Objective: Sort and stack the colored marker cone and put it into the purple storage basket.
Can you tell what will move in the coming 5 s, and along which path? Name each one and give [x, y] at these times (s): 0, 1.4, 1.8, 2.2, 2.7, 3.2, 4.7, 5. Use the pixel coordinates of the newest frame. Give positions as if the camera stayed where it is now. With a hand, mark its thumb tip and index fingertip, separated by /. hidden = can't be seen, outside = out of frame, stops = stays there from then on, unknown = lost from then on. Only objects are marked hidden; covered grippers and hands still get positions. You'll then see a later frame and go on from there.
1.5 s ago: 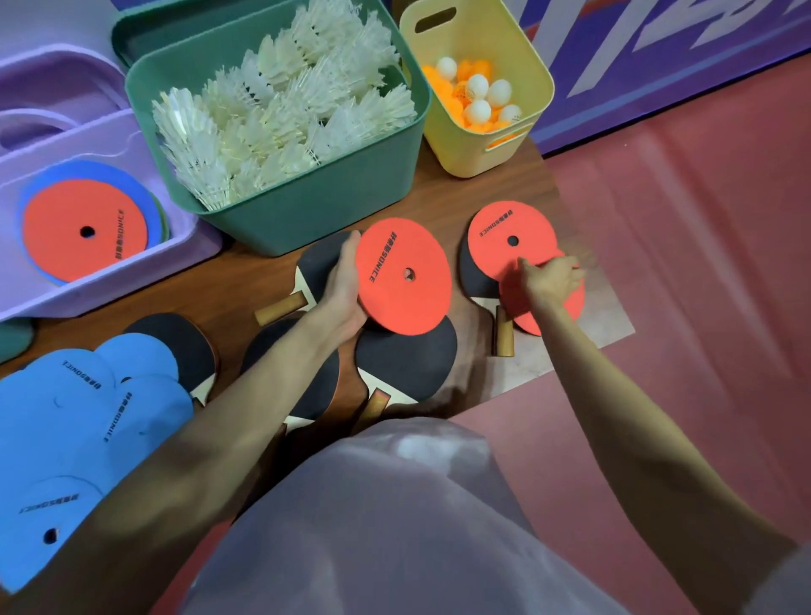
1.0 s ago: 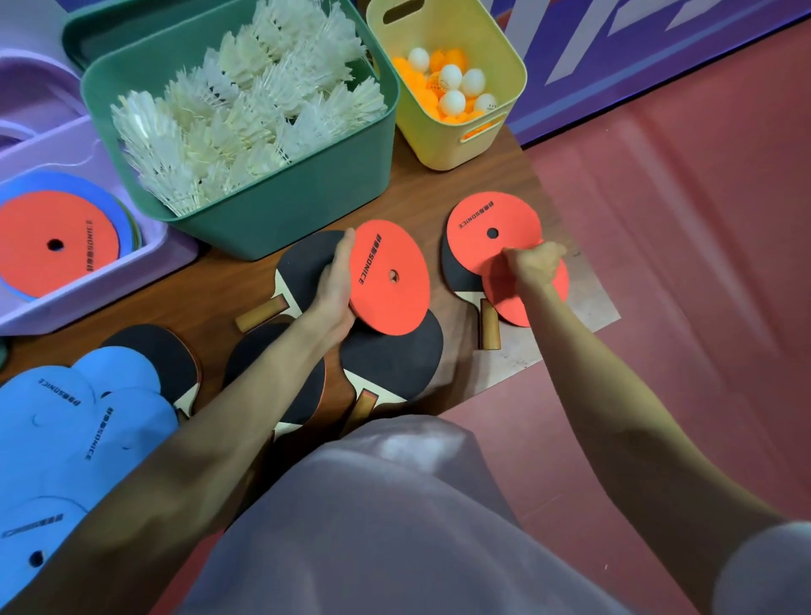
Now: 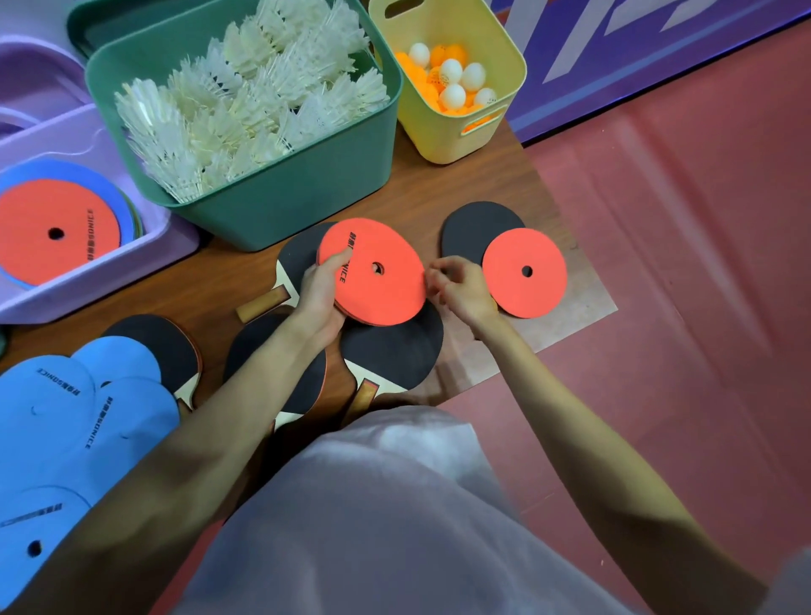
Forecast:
stack of red marker discs: [374, 274] [271, 282] [153, 326] [99, 319] [4, 246] [44, 223] stops
red marker disc with lettering: [375, 269] [274, 278] [154, 322] hidden hidden hidden hidden hidden
plain red marker disc: [526, 271] [381, 255] [118, 267] [64, 327] outside [22, 223] [45, 229] [45, 229]
blue marker disc: [124, 429] [124, 429] [124, 429] [124, 429] [124, 429] [124, 429] [121, 444] [104, 444]
left hand: [353, 253]/[360, 250] [242, 258]/[251, 254] [88, 288]/[114, 269] [18, 313]/[51, 294] outside outside [107, 481]/[88, 459] [95, 483]/[78, 479]
right hand: [429, 271]/[429, 266] [411, 222]/[399, 207] [213, 219]/[195, 211] [155, 282]/[144, 281] [70, 218]/[77, 230] [81, 195]/[102, 195] [141, 408]/[153, 401] [138, 401]/[128, 409]

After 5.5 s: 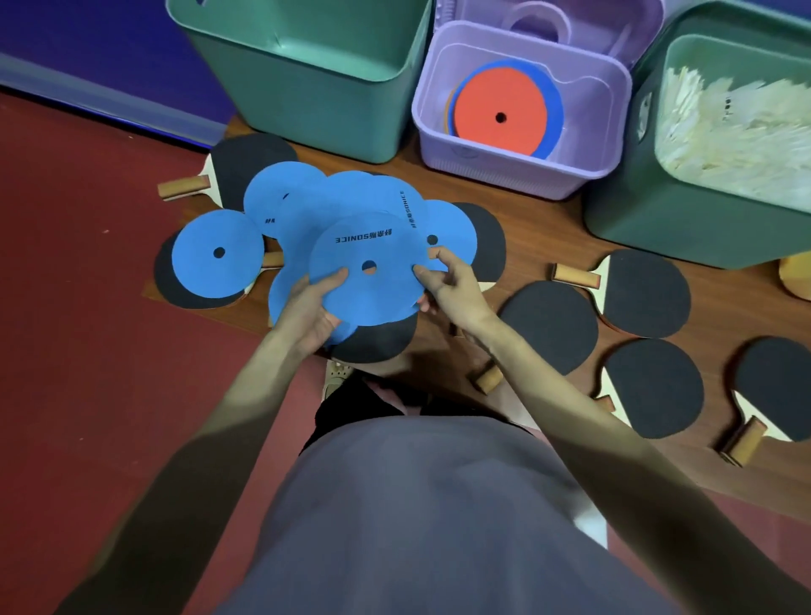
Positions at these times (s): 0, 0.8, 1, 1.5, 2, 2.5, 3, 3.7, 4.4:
blue marker disc: [369, 268] [240, 243] [232, 232] [218, 235] hidden hidden hidden hidden hidden
blue marker disc: [298, 302] [298, 302] [314, 299] [246, 219] [185, 239] [132, 251] [133, 243] hidden hidden
blue marker disc: [218, 254] [218, 254] [218, 254] [218, 254] [226, 255] [234, 256] [244, 220] [252, 244] [299, 211]
left hand: [350, 272]/[354, 255] [208, 234]/[212, 219] [201, 224]/[206, 212] [182, 200]/[205, 203] [163, 238]/[161, 225] [110, 249]/[105, 240] [100, 232]/[103, 227] [214, 228]/[224, 220] [271, 192]/[273, 184]
right hand: [418, 268]/[419, 269] [336, 298]/[365, 281] [345, 280]/[357, 275] [299, 208]/[290, 203] [227, 215]/[237, 213] [231, 258]/[268, 232] [265, 201]/[271, 207] [283, 240]/[281, 248] [395, 224]/[421, 195]

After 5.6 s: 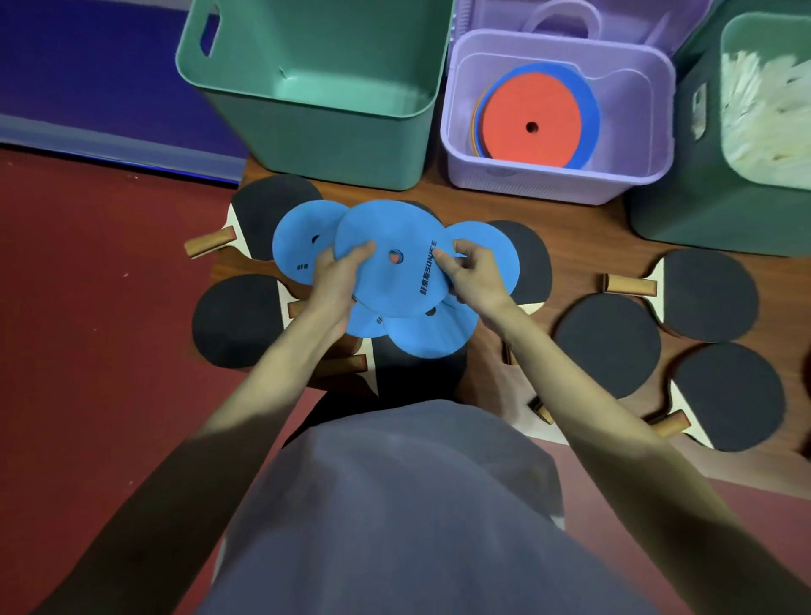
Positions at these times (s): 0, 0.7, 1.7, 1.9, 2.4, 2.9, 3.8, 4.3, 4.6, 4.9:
blue marker disc: [484, 255] [471, 267] [439, 224] [469, 192] [552, 99] [538, 124] stops
blue marker disc: [378, 254] [378, 254] [378, 254] [378, 254] [378, 254] [378, 254] [378, 254] [373, 264] [374, 258] [345, 243]
blue marker disc: [432, 323] [432, 323] [432, 323] [432, 323] [432, 323] [432, 323] [432, 323] [429, 315] [436, 308] [402, 246]
left hand: [375, 244]/[375, 235] [382, 226]/[384, 220] [424, 209]/[425, 201] [458, 175]/[460, 168] [516, 86]/[509, 89] [488, 103]/[488, 108] [347, 265]/[328, 219] [336, 259]/[334, 218] [342, 248]/[341, 237] [309, 227]/[307, 219]
right hand: [434, 250]/[441, 265] [483, 269]/[528, 255] [482, 221]/[479, 211] [513, 191]/[519, 182] [604, 92]/[606, 105] [585, 125]/[593, 137] [432, 311]/[459, 261] [453, 316]/[462, 284] [464, 286]/[473, 279] [437, 231]/[445, 238]

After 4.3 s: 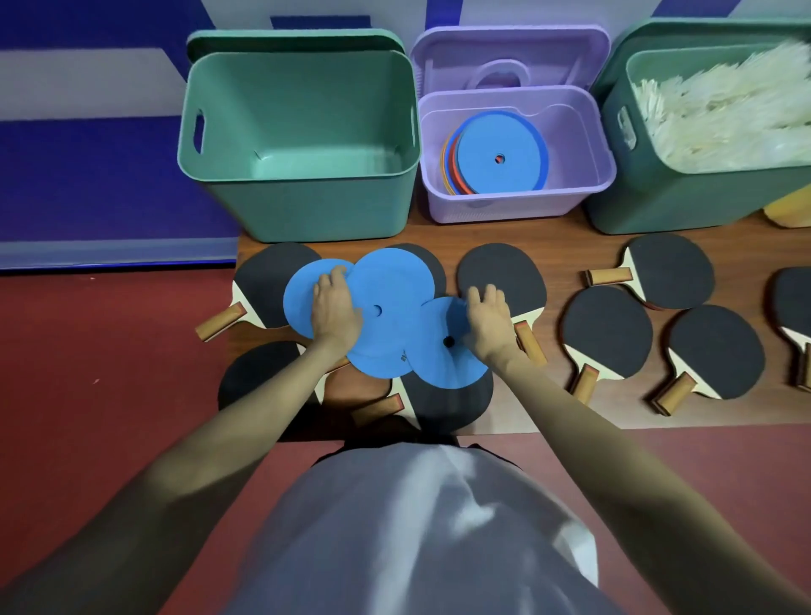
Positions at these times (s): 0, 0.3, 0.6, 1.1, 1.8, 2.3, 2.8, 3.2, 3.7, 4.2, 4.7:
blue marker disc: [378, 308] [381, 301] [355, 293] hidden hidden hidden hidden hidden hidden hidden hidden
blue marker disc: [449, 341] [458, 332] [431, 281] [335, 299] [291, 287] [294, 285] [277, 287] hidden hidden hidden hidden
blue marker disc: [394, 275] [394, 275] [394, 275] [394, 275] [390, 286] [391, 287] [343, 256] [291, 289] [250, 307] [238, 296] [248, 289]
blue marker disc: [317, 295] [317, 295] [317, 295] [317, 295] [317, 295] [317, 295] [317, 295] [317, 295] [317, 295] [313, 289] [315, 237]
left hand: [352, 309]/[342, 273] [362, 297]/[359, 287] [331, 284]/[328, 278] [277, 271]/[319, 273] [272, 284]/[277, 279] [278, 276]/[280, 267] [260, 251]/[281, 258] [257, 280]/[272, 272] [237, 295]/[237, 292] [209, 271]/[227, 274] [207, 260]/[229, 267]
right hand: [470, 337]/[472, 306] [478, 307]/[484, 299] [457, 262]/[466, 267] [357, 286]/[366, 289] [398, 291]/[434, 274] [422, 274]/[436, 268] [387, 247]/[383, 236] [336, 274]/[333, 268] [343, 289]/[352, 262] [337, 264]/[339, 249] [368, 218]/[366, 218]

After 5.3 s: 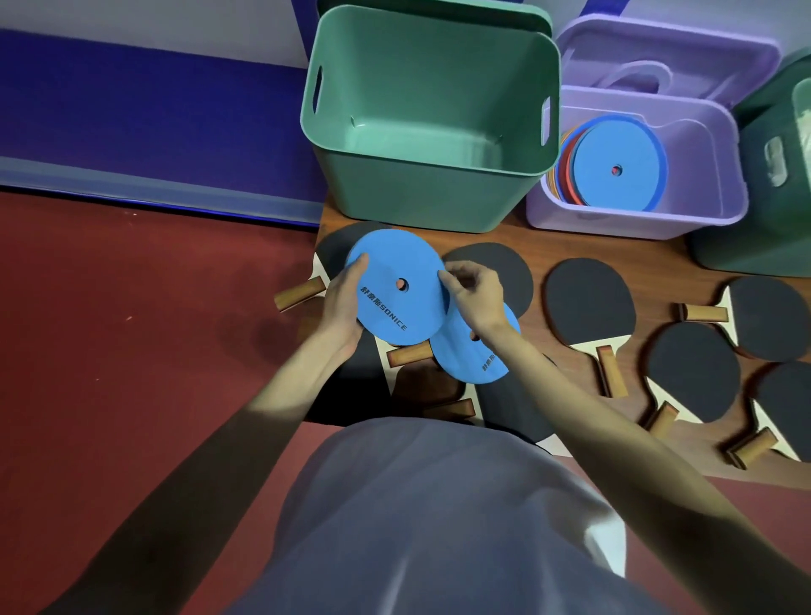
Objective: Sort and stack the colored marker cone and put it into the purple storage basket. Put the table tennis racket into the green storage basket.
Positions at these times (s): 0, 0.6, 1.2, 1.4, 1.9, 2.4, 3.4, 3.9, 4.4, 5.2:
blue marker disc: [399, 285] [406, 285] [463, 295] hidden hidden hidden hidden hidden hidden hidden
blue marker disc: [475, 340] [477, 336] [536, 283] [541, 292] [648, 217] [644, 147] [621, 161] stops
black table tennis racket: [592, 311] [592, 311] [592, 311] [592, 311] [592, 311] [592, 311] [592, 311] [605, 311] [620, 311] [604, 224]
black table tennis racket: [691, 377] [691, 377] [691, 377] [691, 377] [691, 377] [691, 377] [691, 377] [686, 374] [713, 372] [712, 188]
left hand: [367, 256]/[380, 262] [381, 254]/[390, 256] [440, 235]/[469, 255] [498, 237]/[520, 256] [617, 179]/[615, 186] [611, 138]/[592, 148] [606, 351]/[589, 341] unknown
right hand: [445, 271]/[441, 271] [503, 327]/[521, 316] [580, 275]/[571, 280] [575, 285]/[565, 290] [679, 221]/[665, 237] [688, 143]/[682, 147] [696, 365]/[712, 361] [647, 426]/[678, 426] [682, 401]/[681, 412] [652, 285]/[665, 302]

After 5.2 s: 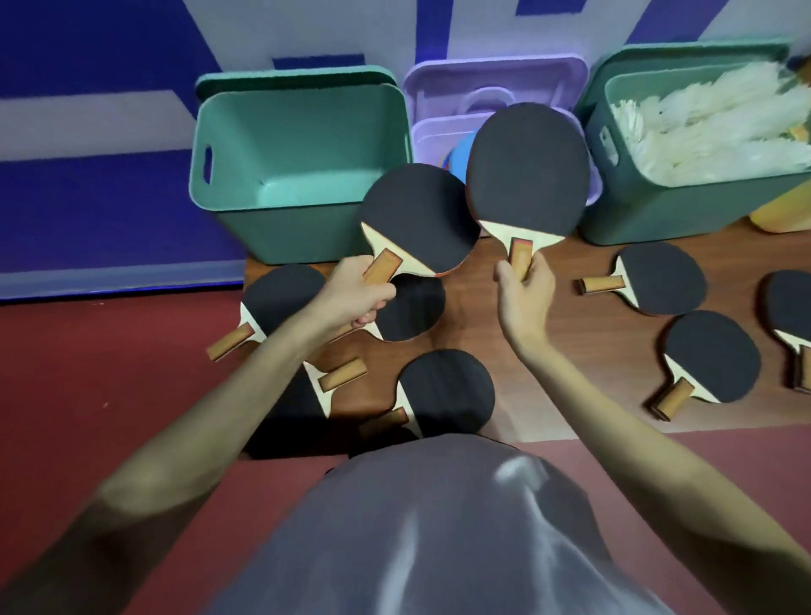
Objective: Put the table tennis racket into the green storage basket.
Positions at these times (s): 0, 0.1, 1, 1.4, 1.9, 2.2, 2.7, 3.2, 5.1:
black table tennis racket: [416, 226] [373, 187] [283, 148] [286, 173] [242, 166] [242, 166] hidden hidden hidden
black table tennis racket: [527, 180] [493, 151] [349, 90] [317, 146] [310, 172] [314, 183] [294, 184] stops
black table tennis racket: [278, 302] [278, 302] [278, 302] [278, 302] [278, 302] [278, 302] [278, 302] [278, 302] [360, 203]
black table tennis racket: [441, 396] [441, 396] [441, 396] [441, 396] [441, 396] [441, 396] [441, 396] [441, 396] [498, 234]
left hand: [382, 299]/[380, 285] [354, 269]/[348, 256] [280, 206]/[277, 196] [276, 220]/[272, 212] [257, 179]/[265, 181] [252, 186]/[263, 188] [235, 201]/[240, 196] [256, 347]/[238, 325] [324, 260]/[303, 258]
right hand: [501, 268]/[514, 280] [474, 241]/[489, 254] [377, 149]/[389, 146] [358, 174]/[368, 178] [333, 180]/[345, 190] [344, 210]/[351, 210] [332, 188]/[332, 188] [396, 335]/[399, 328] [441, 285]/[456, 297]

